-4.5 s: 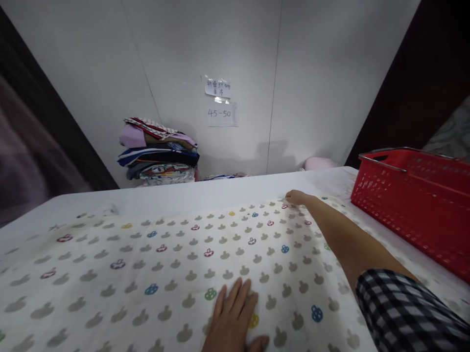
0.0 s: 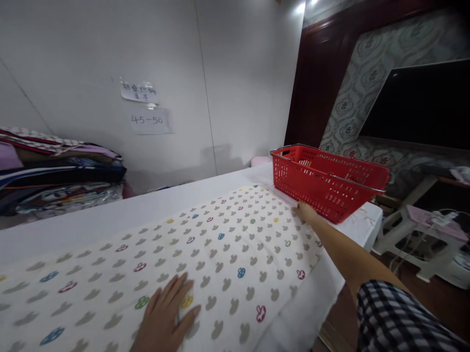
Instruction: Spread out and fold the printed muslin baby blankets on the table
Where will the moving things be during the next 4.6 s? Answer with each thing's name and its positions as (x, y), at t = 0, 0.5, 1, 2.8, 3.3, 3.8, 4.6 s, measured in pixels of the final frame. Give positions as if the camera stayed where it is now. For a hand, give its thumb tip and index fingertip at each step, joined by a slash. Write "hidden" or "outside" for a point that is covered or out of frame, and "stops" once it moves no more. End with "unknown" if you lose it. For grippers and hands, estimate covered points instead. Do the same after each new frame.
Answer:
white mushroom-print muslin blanket: (169, 271) (168, 270) (169, 270) (177, 278) (177, 278) (177, 278) (189, 281)
left hand: (192, 308)/(192, 282) (192, 309)/(192, 282) (192, 309)/(193, 282) (199, 319)/(197, 287) (202, 324)/(197, 289) (140, 282)/(141, 272) (145, 233)/(141, 232)

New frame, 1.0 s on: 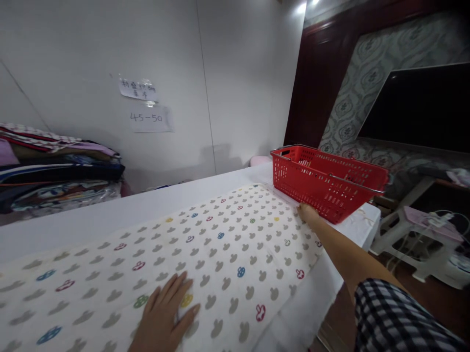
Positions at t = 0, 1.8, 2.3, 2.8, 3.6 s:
white mushroom-print muslin blanket: (169, 269) (176, 277) (176, 277) (176, 277) (188, 280)
left hand: (192, 309)/(193, 281) (199, 318)/(196, 286) (202, 323)/(197, 288) (139, 281)/(140, 271) (144, 232)/(140, 230)

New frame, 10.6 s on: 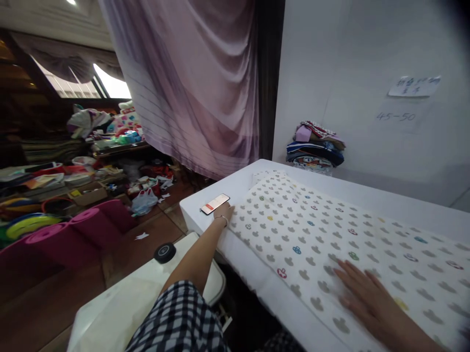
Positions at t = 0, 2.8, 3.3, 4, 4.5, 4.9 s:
white mushroom-print muslin blanket: (363, 256) (371, 247) (370, 253) (370, 260) (367, 265) (368, 266)

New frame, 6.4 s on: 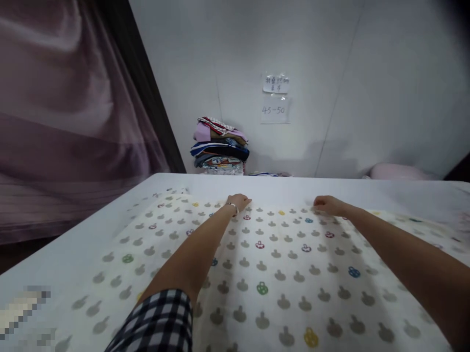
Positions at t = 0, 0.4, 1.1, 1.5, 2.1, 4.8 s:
white mushroom-print muslin blanket: (288, 278) (286, 278) (287, 279) (279, 274) (272, 272) hidden
left hand: (250, 199)/(247, 206) (256, 201)/(251, 207) (265, 201)/(260, 206) (266, 199)/(264, 200) (282, 220)/(282, 208) unknown
right hand: (315, 207)/(314, 209) (314, 209)/(312, 210) (306, 205)/(308, 208) (308, 203)/(308, 200) (389, 213)/(388, 209) unknown

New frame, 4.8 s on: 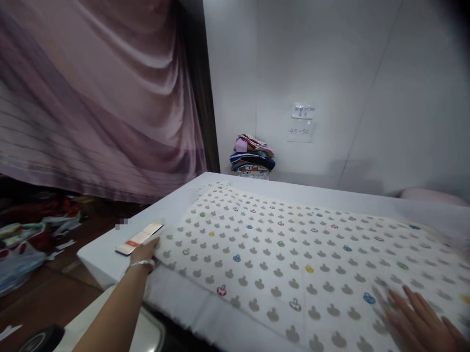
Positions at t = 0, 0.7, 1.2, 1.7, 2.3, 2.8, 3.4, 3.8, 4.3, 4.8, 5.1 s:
white mushroom-print muslin blanket: hidden (301, 241) (300, 242) (300, 242) (303, 251) (302, 255) (303, 253) (304, 252) (304, 252) (302, 252) (299, 254)

